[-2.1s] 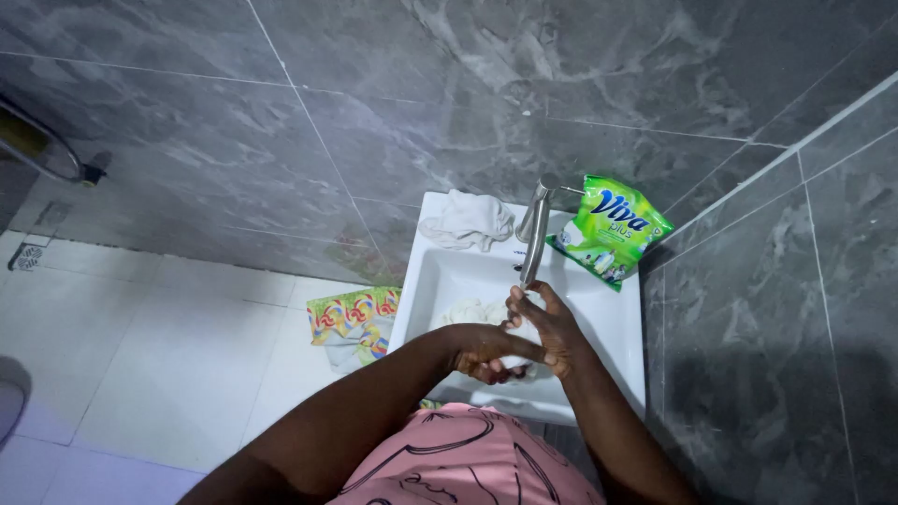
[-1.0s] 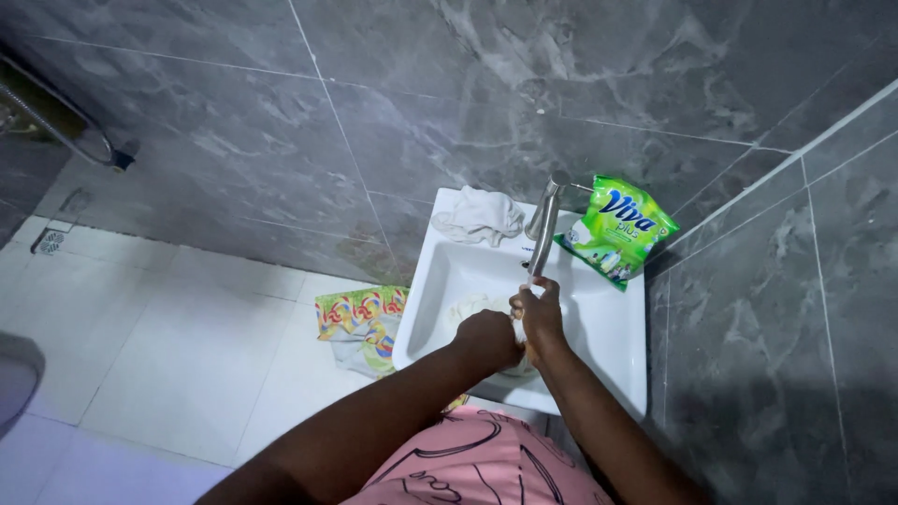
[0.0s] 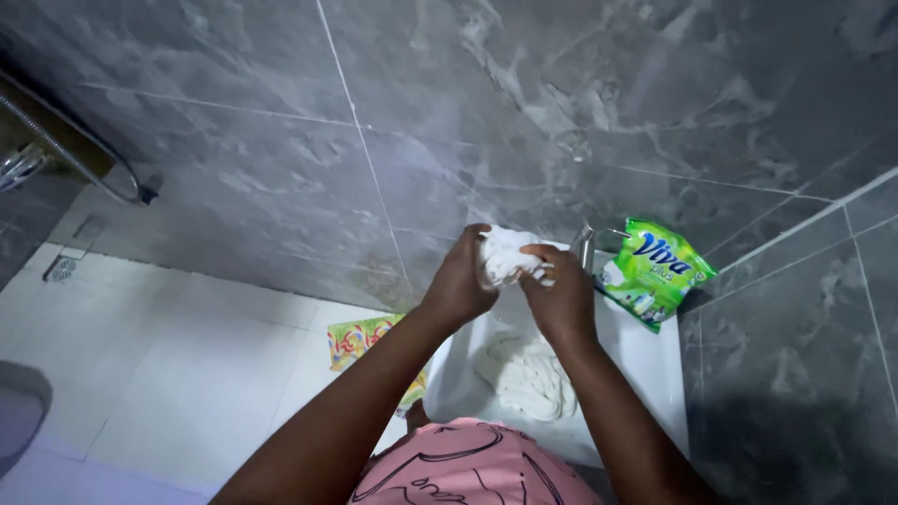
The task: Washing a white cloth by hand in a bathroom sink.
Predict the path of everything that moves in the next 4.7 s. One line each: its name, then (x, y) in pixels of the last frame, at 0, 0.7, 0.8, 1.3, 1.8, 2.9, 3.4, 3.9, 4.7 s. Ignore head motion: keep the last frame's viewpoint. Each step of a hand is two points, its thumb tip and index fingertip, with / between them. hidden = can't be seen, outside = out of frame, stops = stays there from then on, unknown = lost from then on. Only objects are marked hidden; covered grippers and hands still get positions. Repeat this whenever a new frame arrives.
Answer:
white cloth: (511, 255) (518, 250) (520, 251) (513, 261) (516, 287) stops
white cloth: (530, 376) (530, 376) (530, 376) (530, 376) (534, 381) (546, 363) (530, 355) (520, 355) (534, 374)
left hand: (500, 280)/(486, 229) (495, 245)/(499, 214) (494, 251)/(505, 224) (490, 297)/(481, 256) (494, 388)/(507, 350) (548, 329)/(553, 333) (513, 317)/(514, 334) (517, 313)/(539, 336) (527, 339)/(541, 364)
right hand: (519, 276)/(529, 251) (541, 258)/(536, 241) (544, 259)/(540, 235) (539, 292)/(533, 278) (545, 351)/(545, 351) (548, 332)/(545, 319) (537, 329)/(537, 333) (529, 337)/(525, 338) (544, 338)/(541, 343)

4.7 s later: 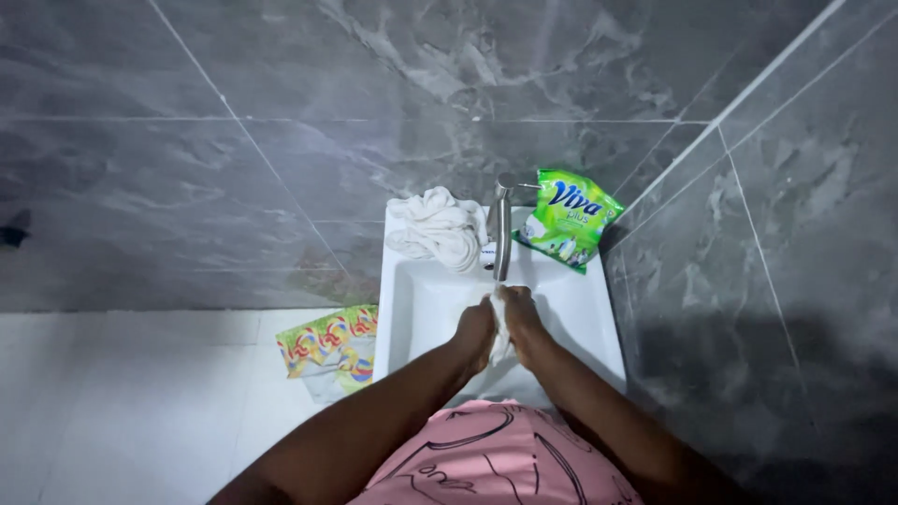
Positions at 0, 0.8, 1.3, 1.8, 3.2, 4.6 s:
left hand: (486, 295)/(504, 315) (466, 295)/(495, 306) (481, 295)/(507, 311) (460, 305)/(465, 302) (485, 299)/(495, 318) (493, 298)/(508, 308)
right hand: (500, 289)/(499, 295) (483, 322)/(483, 314) (501, 291)/(493, 314) (512, 291)/(512, 283) (492, 296)/(493, 296) (491, 293)/(483, 304)

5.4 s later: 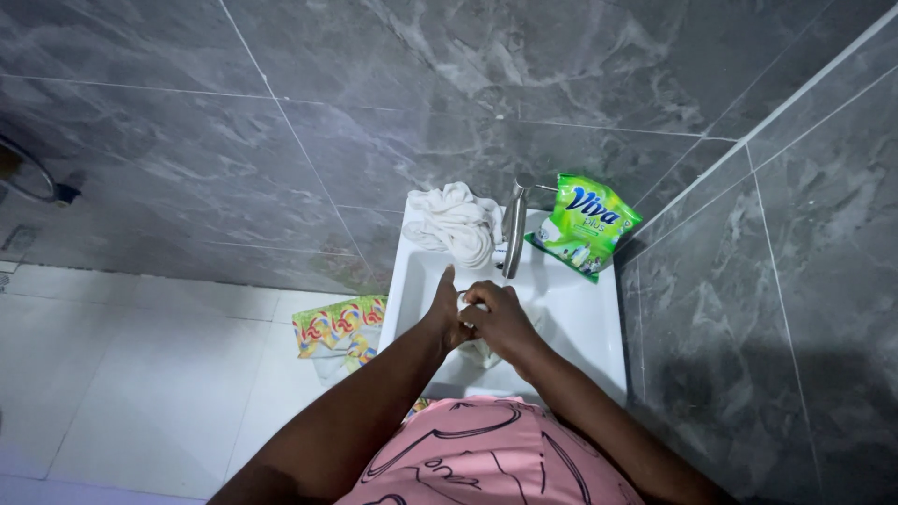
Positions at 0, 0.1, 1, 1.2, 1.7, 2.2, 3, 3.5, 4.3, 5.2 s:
white cloth: (470, 317) (468, 315) (493, 315) (492, 310) (491, 304) (496, 308) (511, 322) (510, 316) (487, 300) (461, 185)
left hand: (447, 267)/(484, 288) (452, 267)/(486, 287) (487, 270)/(501, 289) (468, 277)/(477, 292) (472, 283)/(492, 291) (474, 297)/(487, 295) (522, 338)/(520, 336) (517, 356)/(522, 357) (491, 332)/(487, 324) (456, 201)/(434, 165)
right hand: (463, 315)/(466, 307) (463, 315)/(464, 306) (502, 329)/(504, 300) (515, 311)/(507, 289) (508, 297)/(495, 295) (521, 278)/(502, 292) (507, 283)/(500, 282) (503, 284)/(492, 297) (477, 290)/(486, 279) (475, 211)/(498, 155)

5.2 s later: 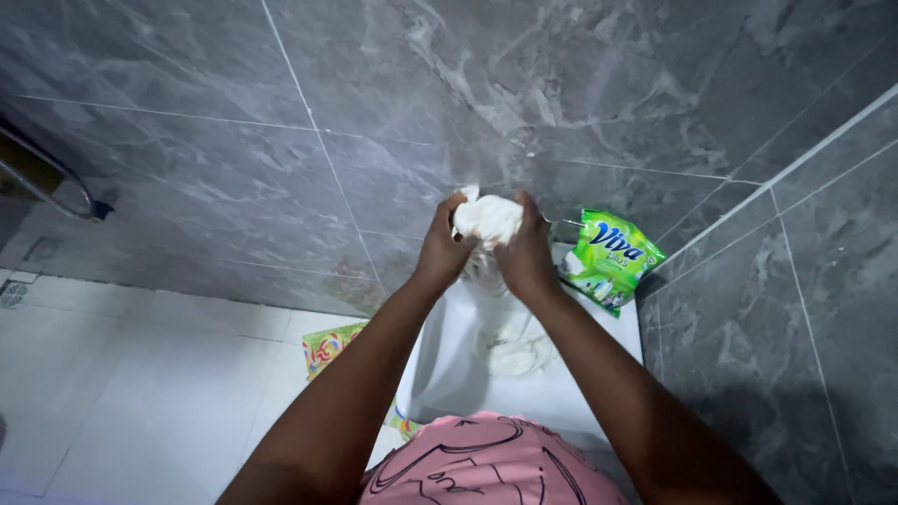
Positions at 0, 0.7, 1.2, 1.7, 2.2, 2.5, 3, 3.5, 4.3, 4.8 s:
white cloth: (487, 219) (486, 232) (478, 246) stops
white cloth: (514, 349) (514, 349) (514, 349) (505, 353) (500, 331) (499, 345) (515, 358) (509, 329) (510, 341) (494, 347)
left hand: (481, 234)/(463, 198) (476, 257)/(474, 223) (470, 319)/(476, 289) (484, 351)/(484, 342) (488, 306)/(513, 326) (503, 302)/(527, 337) (512, 318)/(528, 326) (473, 300)/(478, 308) (489, 314)/(480, 319) (487, 309)/(490, 318)
right hand: (499, 244)/(525, 194) (501, 265)/(497, 244) (499, 338)/(486, 316) (506, 345)/(512, 338) (481, 326)/(482, 339) (489, 337)/(497, 339) (510, 317)/(511, 319) (524, 348)/(530, 334) (536, 317)/(538, 317) (474, 335)/(472, 330)

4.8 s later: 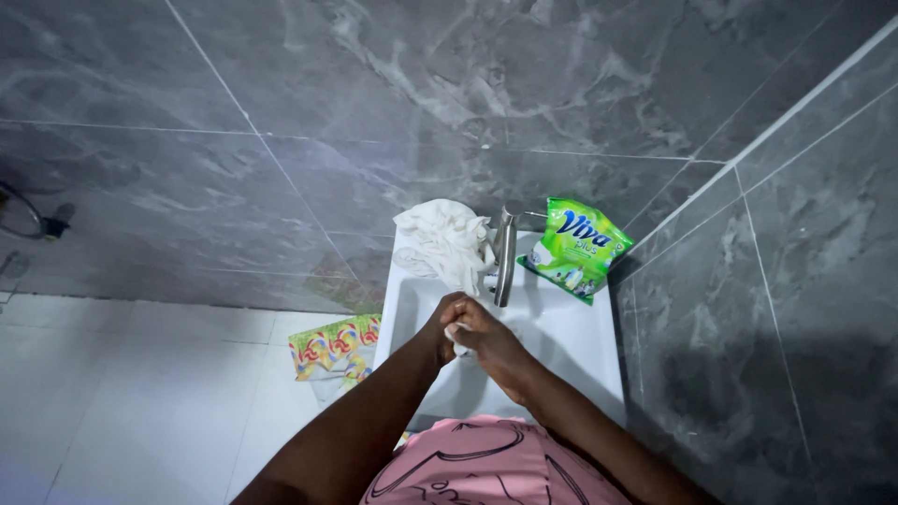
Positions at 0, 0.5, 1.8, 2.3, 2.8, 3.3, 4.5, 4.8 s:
white cloth: (463, 344) (490, 348) (485, 345) (488, 324) (482, 328) (479, 339) (482, 322) (489, 322)
left hand: (465, 295)/(469, 304) (492, 311)/(516, 320) (471, 302)/(492, 309) (471, 304)/(475, 317) (455, 297)/(472, 301) (463, 302)/(456, 310) (463, 293)/(458, 290) (466, 308)/(460, 304)
right hand: (446, 330)/(444, 325) (495, 310)/(498, 327) (482, 311)/(490, 329) (511, 329)/(513, 327) (523, 342)/(518, 322) (496, 341)/(503, 335) (511, 333)/(527, 314) (531, 323)/(537, 306)

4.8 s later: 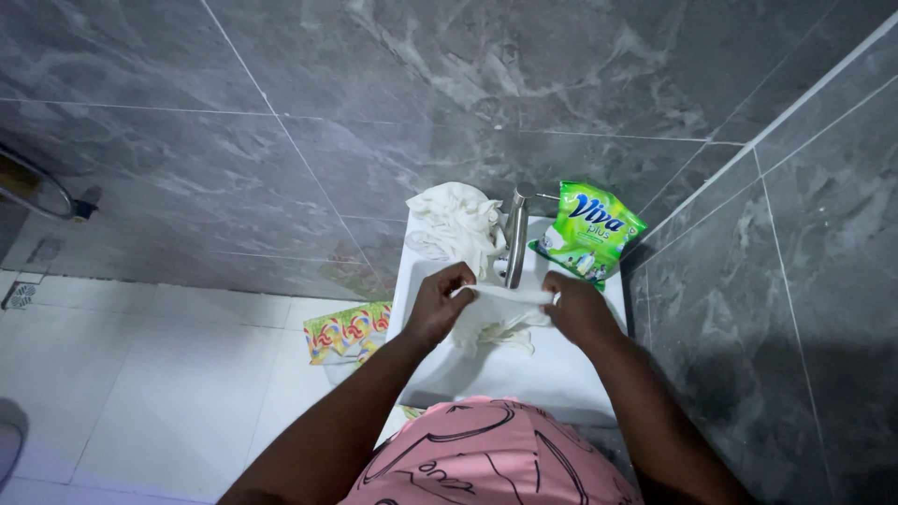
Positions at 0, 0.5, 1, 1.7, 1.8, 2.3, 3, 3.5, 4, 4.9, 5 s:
white cloth: (498, 309) (509, 307) (515, 300) (499, 306) (492, 302) (488, 309) (515, 297) (503, 302) (494, 314) (499, 333) (491, 332)
left hand: (475, 295)/(470, 291) (479, 341)/(462, 337) (475, 324)/(450, 288) (426, 335)/(416, 263) (413, 338)/(402, 272) (389, 322)/(393, 256) (368, 295)/(395, 250) (431, 288)/(447, 285) (481, 282)/(512, 302) (478, 299)/(496, 301) (463, 296)/(479, 300)
right hand: (541, 311)/(548, 294) (560, 296)/(568, 275) (609, 278)/(610, 264) (589, 289)/(589, 290) (600, 284)/(608, 286) (585, 324)/(584, 297) (650, 279)/(640, 259) (569, 281)/(560, 265) (484, 302)/(481, 299) (491, 293)/(486, 300) (486, 295)/(482, 305)

